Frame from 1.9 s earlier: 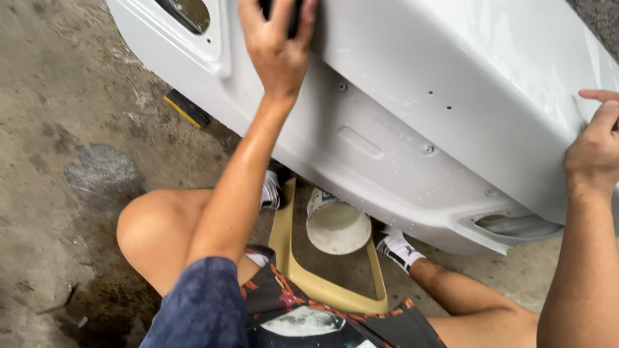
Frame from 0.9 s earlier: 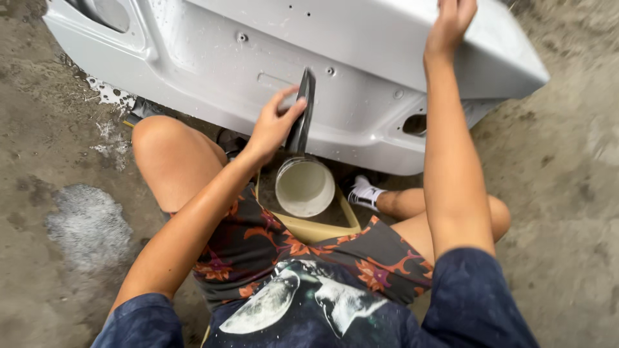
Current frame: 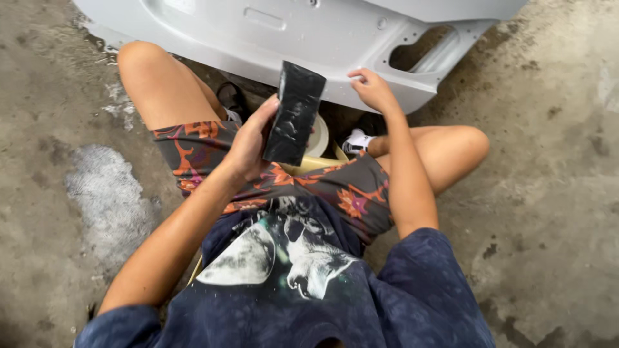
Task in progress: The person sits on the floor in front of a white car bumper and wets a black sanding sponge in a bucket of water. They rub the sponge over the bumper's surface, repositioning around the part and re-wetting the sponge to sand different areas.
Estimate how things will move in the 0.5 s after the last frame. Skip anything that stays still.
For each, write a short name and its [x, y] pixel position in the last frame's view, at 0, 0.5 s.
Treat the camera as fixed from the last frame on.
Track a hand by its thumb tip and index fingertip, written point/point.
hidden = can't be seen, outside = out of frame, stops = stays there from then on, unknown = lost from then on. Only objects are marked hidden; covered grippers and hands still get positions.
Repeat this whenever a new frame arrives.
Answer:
black sanding sponge: [295, 113] [304, 42]
left hand: [272, 101]/[301, 107] [304, 39]/[307, 21]
right hand: [350, 79]/[347, 71] [341, 67]/[337, 59]

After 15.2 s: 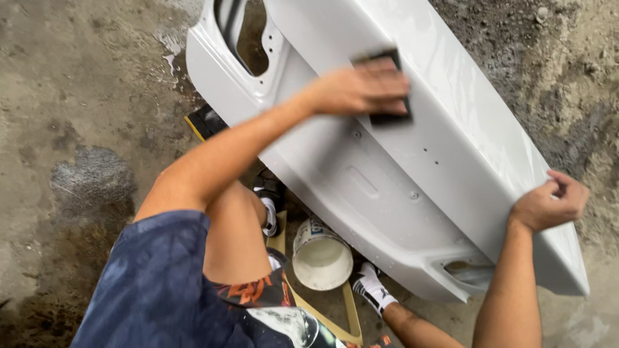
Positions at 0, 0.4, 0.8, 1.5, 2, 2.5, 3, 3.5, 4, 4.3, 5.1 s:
black sanding sponge: [384, 87] [358, 47] [389, 204] [371, 261] [357, 268] [348, 255] [345, 254] [349, 272] [341, 271] [340, 275] [348, 262]
left hand: [377, 85]/[414, 83] [350, 60]/[375, 25] [387, 197]/[389, 181] [367, 250]/[382, 254] [367, 258]/[371, 261] [361, 249]/[363, 246] [358, 259]/[362, 245] [347, 276]/[351, 255] [335, 284]/[339, 257] [329, 288]/[335, 257] [342, 286]/[346, 254]
right hand: [556, 193]/[552, 174] [559, 183]/[551, 169] [564, 193]/[576, 179] [417, 308]/[409, 295] [427, 328]/[422, 317] [399, 297]/[394, 287] [385, 282]/[380, 272] [363, 280]/[371, 266] [337, 287]/[346, 282] [332, 293]/[342, 287] [342, 271]/[342, 260]

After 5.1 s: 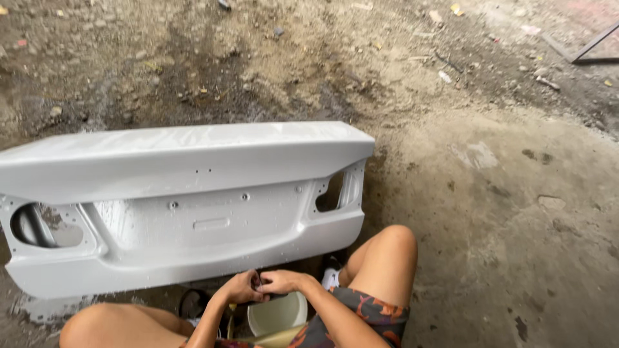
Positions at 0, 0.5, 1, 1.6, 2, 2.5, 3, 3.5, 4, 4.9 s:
black sanding sponge: [258, 282] [256, 281] [259, 281] [253, 290] [254, 295] [262, 303] [276, 321] [277, 319] [278, 331] [297, 207]
left hand: [270, 299]/[259, 282] [270, 290]/[263, 283] [272, 288]/[262, 280] [264, 306]/[254, 297] [265, 306]/[263, 296] [256, 293]/[252, 279] [228, 310]/[224, 301] [229, 280]/[219, 275] [240, 281]/[232, 274] [242, 266]/[235, 261]
right hand: [256, 290]/[257, 287] [255, 280]/[262, 283] [257, 277]/[262, 281] [247, 293]/[252, 293] [247, 292]/[249, 300] [254, 298]/[247, 295] [271, 330]/[265, 310] [263, 309]/[263, 298] [266, 334]/[270, 325] [290, 205]/[300, 192]

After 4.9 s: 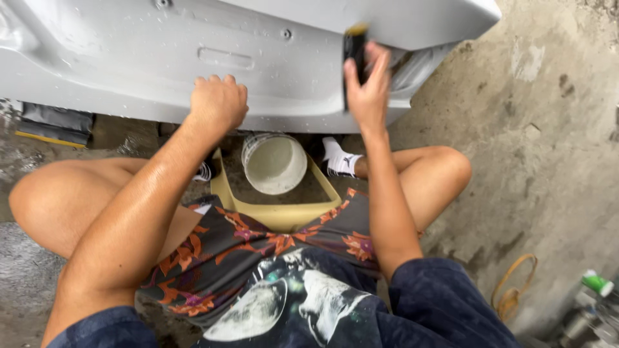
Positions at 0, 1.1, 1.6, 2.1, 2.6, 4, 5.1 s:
black sanding sponge: [355, 64] outside outside outside outside outside hidden
left hand: [246, 110]/[237, 97] [253, 103]/[247, 94] [277, 110]/[270, 96] [306, 124]/[301, 107] [293, 116]/[289, 102] [287, 114]/[285, 100] outside
right hand: [347, 57]/[369, 41] outside outside outside outside outside outside

